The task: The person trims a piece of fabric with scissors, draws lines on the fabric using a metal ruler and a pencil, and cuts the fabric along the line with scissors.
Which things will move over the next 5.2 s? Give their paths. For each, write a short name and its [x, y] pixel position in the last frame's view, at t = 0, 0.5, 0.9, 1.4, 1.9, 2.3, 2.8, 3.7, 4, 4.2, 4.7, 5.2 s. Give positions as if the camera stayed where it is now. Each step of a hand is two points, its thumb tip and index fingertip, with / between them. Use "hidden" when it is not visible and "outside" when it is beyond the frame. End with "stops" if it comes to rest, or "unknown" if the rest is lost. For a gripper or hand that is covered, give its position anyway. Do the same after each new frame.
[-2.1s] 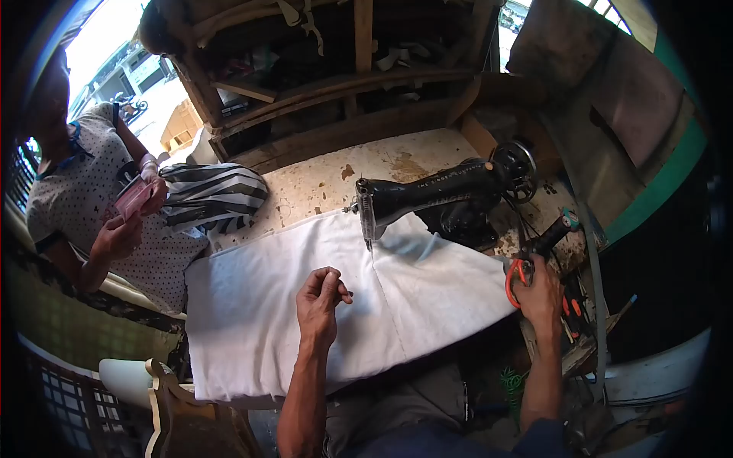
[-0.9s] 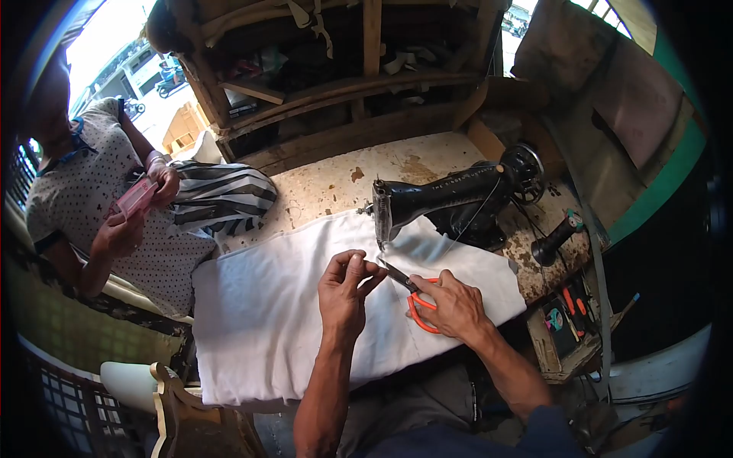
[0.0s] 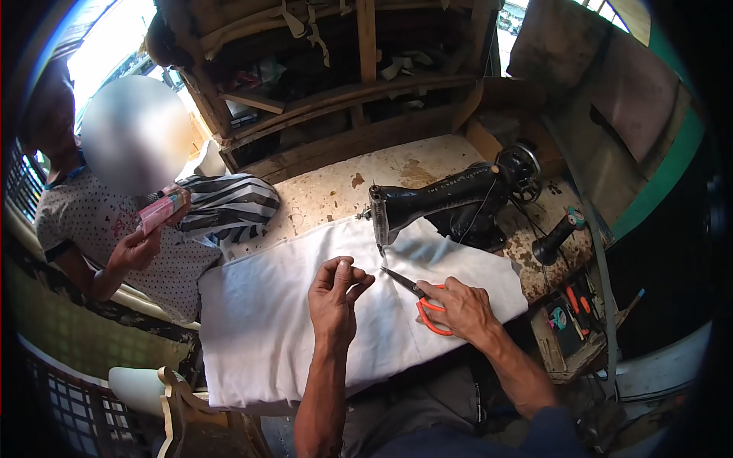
orange-handled scissors: [420, 294] [558, 389] [589, 305] [573, 243] stops
left hand: [343, 261]/[349, 259] [345, 276]/[351, 275] [355, 279]/[358, 280] [351, 283]/[356, 282] [356, 285]/[362, 283] [357, 289]/[352, 275] [356, 295]/[353, 282] [381, 293]/[381, 280] [372, 251]/[365, 243] [377, 239]/[372, 235] [366, 266]/[373, 268] [365, 216]/[364, 221]
right hand: [423, 313]/[424, 283] [555, 377]/[550, 349] [580, 307]/[593, 293] [430, 276]/[430, 258] [382, 250]/[394, 247] [403, 270]/[407, 266] [419, 341]/[419, 337] [423, 355]/[422, 350] [445, 317]/[447, 316] [448, 326]/[449, 323] [449, 322]/[450, 313] [457, 330]/[461, 316]

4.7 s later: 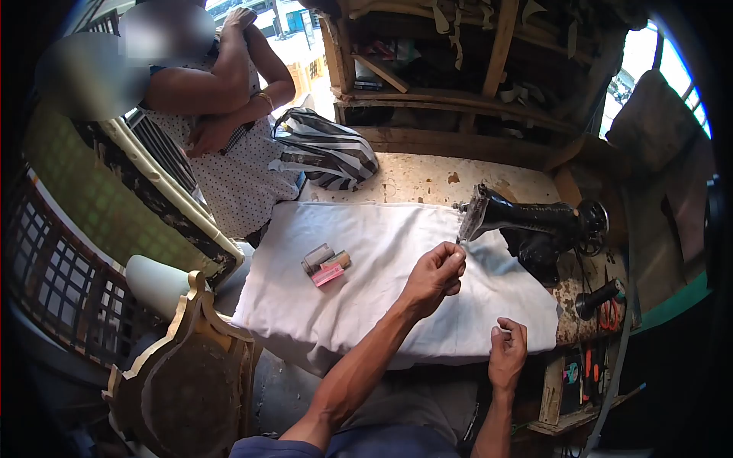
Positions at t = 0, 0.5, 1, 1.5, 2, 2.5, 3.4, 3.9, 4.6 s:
orange-handled scissors: [609, 309] [609, 309] [609, 309] [609, 309] [609, 309] [614, 307] [612, 301] [610, 302] [521, 366]
left hand: [457, 247]/[460, 251] [461, 208]/[458, 212] [479, 345]/[487, 338] [499, 348]/[513, 330] [461, 346]/[465, 339] [458, 340]/[463, 333] [459, 341]/[464, 333] [457, 341]/[462, 332] [462, 322]/[465, 318]
right hand: [496, 327]/[498, 320] [499, 337]/[506, 327] [492, 322]/[485, 319] [506, 348]/[501, 352] [565, 347]/[568, 337] [595, 312]/[600, 302] [603, 301]/[604, 298] [603, 305]/[612, 299] [512, 384]/[515, 368]

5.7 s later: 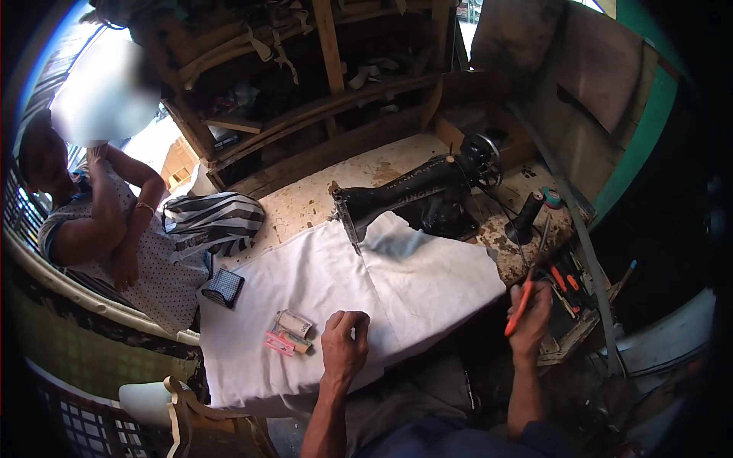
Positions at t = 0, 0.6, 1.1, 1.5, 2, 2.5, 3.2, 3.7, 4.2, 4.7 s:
orange-handled scissors: [529, 284] [545, 221] stops
left hand: [366, 320]/[365, 317] [372, 322]/[370, 319] [371, 325]/[369, 319] [359, 294]/[357, 292] [361, 277]/[359, 272] [361, 275]/[360, 271] [360, 276]/[360, 272] [361, 275]/[360, 271] [361, 276]/[359, 273] [361, 253]/[358, 250]
right hand: [512, 284]/[523, 288] [545, 220]/[549, 215] [397, 290]/[398, 260] [397, 304]/[399, 275] [395, 304]/[399, 277] [395, 306]/[398, 278] [424, 289]/[424, 264] [405, 286]/[411, 260] stops

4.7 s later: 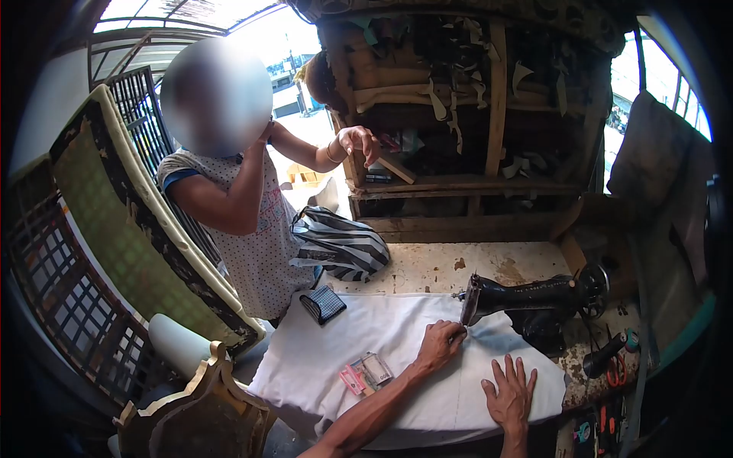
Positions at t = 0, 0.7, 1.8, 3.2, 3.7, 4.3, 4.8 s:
left hand: [463, 334]/[462, 330] [448, 331]/[452, 326] [449, 331]/[453, 327] [448, 331]/[452, 328] [448, 334]/[454, 327] [456, 329]/[456, 325] [457, 332]/[456, 327]

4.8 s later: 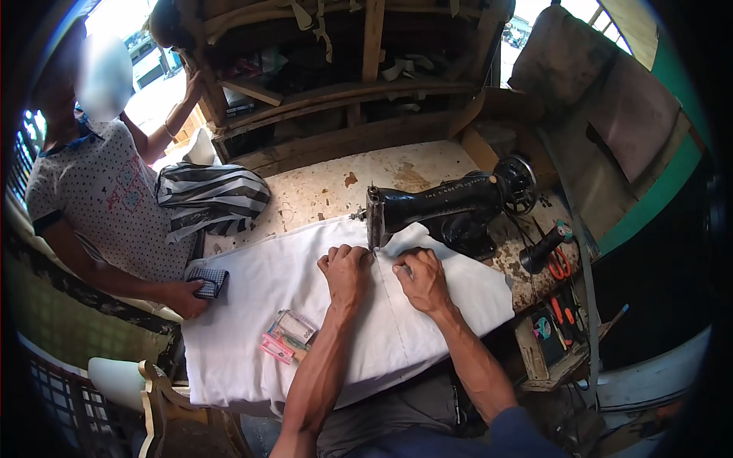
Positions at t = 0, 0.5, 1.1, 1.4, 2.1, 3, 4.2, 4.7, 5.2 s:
black-and-white checkered wallet: [207, 282] [207, 282] [207, 282] [193, 150] [224, 294] [234, 329] [245, 333] [238, 323] [237, 327]
left hand: [369, 257]/[366, 252] [370, 255]/[367, 252] [250, 171]/[236, 155] [199, 158]/[184, 136] [229, 315]/[231, 316] [245, 360]/[244, 360] [257, 355]/[252, 351] [239, 326]/[235, 329] [244, 330]/[241, 333]
right hand: [395, 264]/[397, 261] [393, 272]/[393, 270] [405, 321]/[405, 317] [405, 320]/[406, 316] [402, 318]/[403, 315] [401, 318]/[401, 313] [261, 331]/[256, 311] [252, 325]/[245, 316] [254, 334]/[244, 325]

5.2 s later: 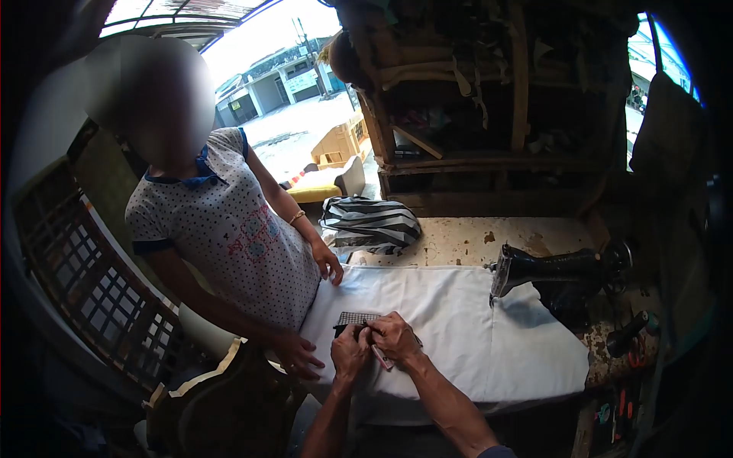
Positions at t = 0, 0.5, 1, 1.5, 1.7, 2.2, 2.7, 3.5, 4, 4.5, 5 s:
white fabric: [435, 338] [435, 338] [435, 338] [435, 338] [435, 338] [435, 338] [435, 338] [435, 338] [435, 338] [454, 352] [449, 371]
black-and-white checkered wallet: [357, 324] [359, 342] [361, 350] [354, 352] stops
left hand: [368, 324]/[362, 326] [370, 338]/[362, 342] [360, 344]/[354, 345] [351, 359]/[349, 353] [359, 368]/[358, 357] [364, 367]/[361, 354] [345, 351]/[341, 341] [459, 415]/[462, 408] [460, 411]/[464, 403] [459, 365]/[456, 339] [477, 351]/[474, 339]
right hand: [373, 330]/[368, 321] [375, 346]/[371, 338] [375, 353]/[370, 344] [364, 356]/[366, 348] [364, 350]/[369, 346] [374, 333]/[378, 336] [411, 331]/[409, 334] [488, 380]/[484, 385] [487, 374]/[484, 378] [507, 370]/[520, 347] [499, 379]/[512, 357]

